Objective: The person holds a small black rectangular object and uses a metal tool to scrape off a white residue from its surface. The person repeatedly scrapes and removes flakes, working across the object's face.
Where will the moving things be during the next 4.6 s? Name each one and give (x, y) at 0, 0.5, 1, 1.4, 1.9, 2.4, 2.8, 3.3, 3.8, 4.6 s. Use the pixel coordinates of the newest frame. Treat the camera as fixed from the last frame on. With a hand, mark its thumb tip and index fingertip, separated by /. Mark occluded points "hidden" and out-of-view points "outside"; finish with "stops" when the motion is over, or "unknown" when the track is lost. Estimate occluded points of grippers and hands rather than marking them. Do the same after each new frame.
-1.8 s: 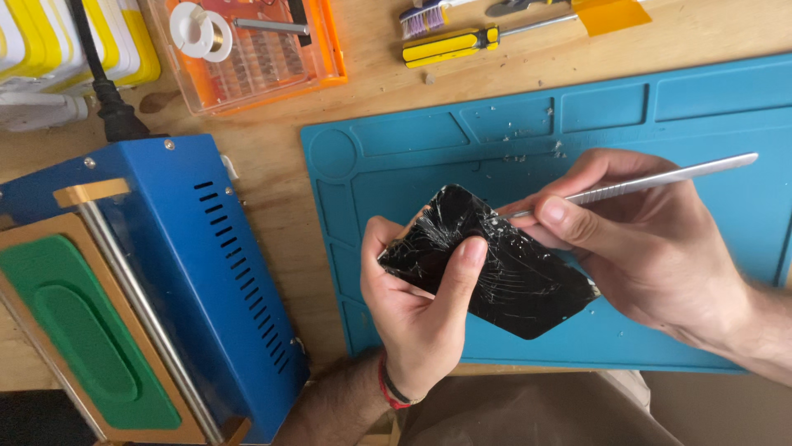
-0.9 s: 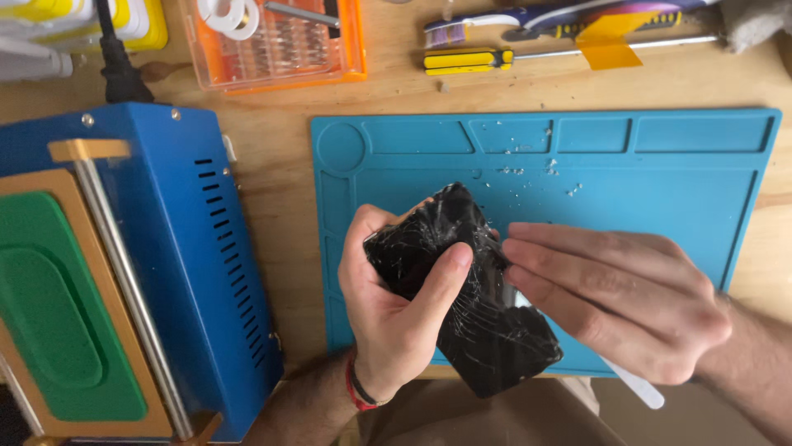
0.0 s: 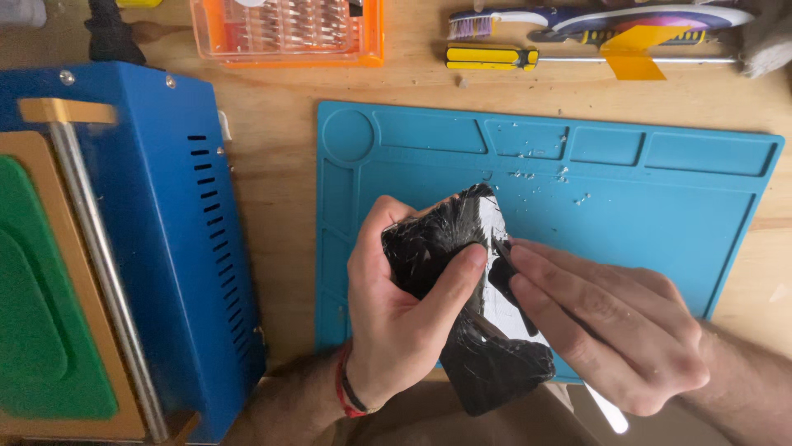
cracked black phone screen: (473, 304) (476, 305) (475, 302) (477, 303) (479, 304) (479, 303) (450, 222) (510, 180) (585, 171) (557, 166)
silver metal scalpel: (572, 359) (577, 357) (580, 358) (581, 356) (574, 355) (579, 359) (721, 309) (735, 287) (739, 243) (609, 190)
left hand: (479, 249)/(428, 248) (478, 246)/(422, 252) (475, 243)/(423, 251) (476, 243)/(426, 249) (475, 241)/(426, 249) (474, 238)/(428, 243) (394, 216)/(379, 232) (412, 236)/(410, 200) (527, 269)/(526, 209) (510, 236)/(518, 214)
right hand: (532, 306)/(524, 280) (538, 306)/(524, 279) (552, 311)/(526, 282) (550, 310)/(525, 277) (542, 301)/(525, 278) (547, 310)/(524, 277) (616, 281)/(626, 272) (637, 269)/(639, 257) (648, 212)/(655, 197) (543, 207)/(567, 201)

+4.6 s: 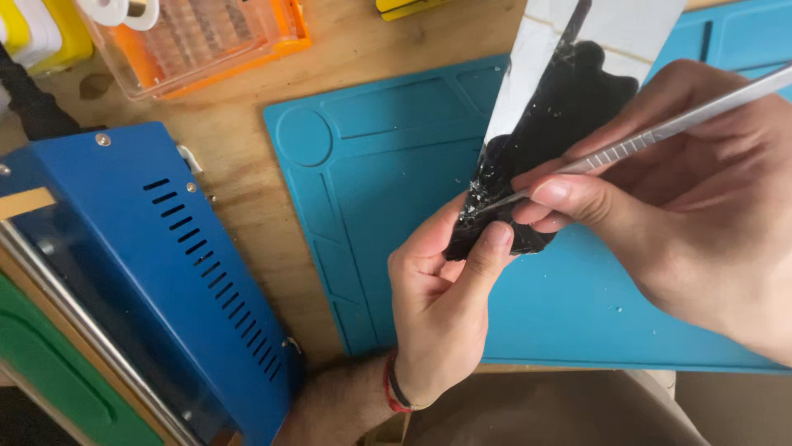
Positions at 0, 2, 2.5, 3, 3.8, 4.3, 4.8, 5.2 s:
cracked black phone screen: (559, 118) (592, 276) (569, 313) (561, 315) (561, 313) (559, 313) (566, 326) (584, 345)
silver metal scalpel: (637, 142) hidden hidden (707, 167) (687, 165) (675, 142) (655, 132) (677, 130)
left hand: (503, 230)/(519, 192) (523, 287)/(539, 259) (511, 275)/(519, 268) (509, 274)/(511, 279) (508, 266)/(477, 305) (504, 261)/(465, 308) (503, 264)/(474, 302) (505, 264)/(489, 289)

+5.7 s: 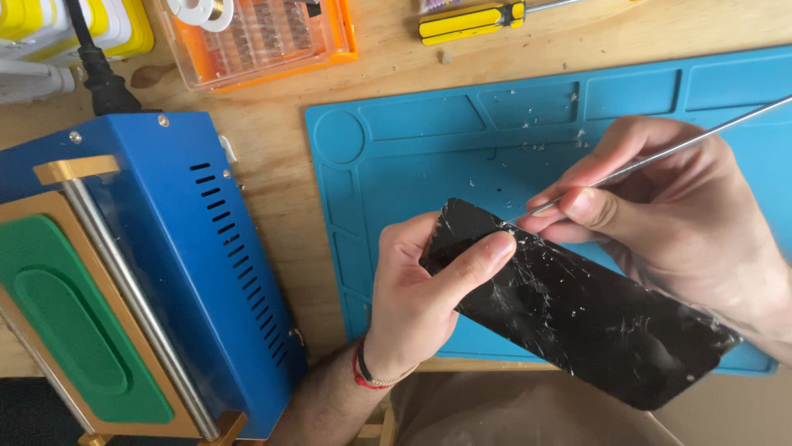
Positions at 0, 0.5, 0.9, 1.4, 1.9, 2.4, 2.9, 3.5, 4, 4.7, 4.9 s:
cracked black phone screen: (575, 307) (552, 295) (541, 295) (544, 293) (547, 289) (549, 291) (556, 292) (559, 292) (561, 293) (544, 345) (512, 358)
silver metal scalpel: (652, 159) (656, 155) (653, 158) (650, 168) (650, 164) (650, 157) (630, 149) (637, 150) (660, 146) (708, 278) (730, 308)
left hand: (509, 240)/(499, 261) (517, 254)/(473, 296) (512, 254)/(459, 300) (515, 252)/(470, 295) (514, 246)/(470, 291) (512, 244)/(464, 285) (515, 244)/(482, 278) (514, 239)/(470, 277) (522, 243)/(473, 283) (513, 289)/(485, 303) (505, 307)/(457, 319)
right hand: (562, 199)/(569, 201) (568, 211)/(578, 205) (580, 208)/(585, 201) (562, 218)/(574, 213) (558, 209)/(570, 206) (561, 207)/(577, 207) (561, 201)/(570, 200) (559, 201)/(568, 200) (572, 187)/(579, 187) (610, 274)/(602, 274) (626, 312)/(620, 304)

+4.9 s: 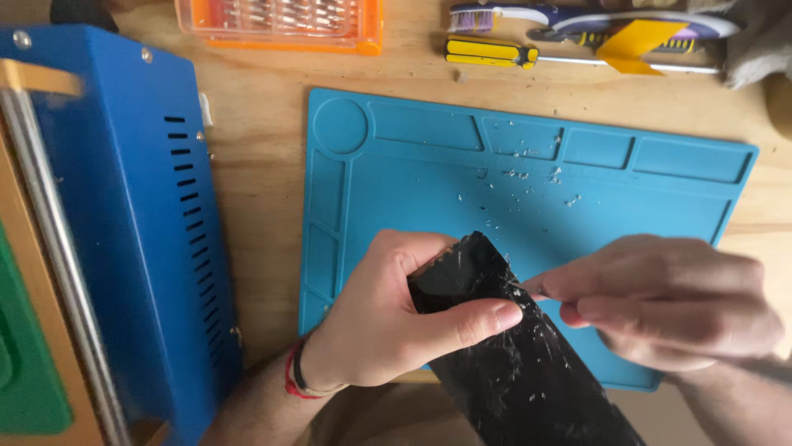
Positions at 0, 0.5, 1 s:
cracked black phone screen: (520, 359) (512, 338) (498, 295)
silver metal scalpel: (687, 325) (698, 302) (707, 262)
left hand: (517, 311)/(465, 321) (517, 296)/(447, 313) (519, 286)/(479, 257)
right hand: (604, 325)/(599, 318) (602, 285)/(596, 287) (605, 252)/(608, 237)

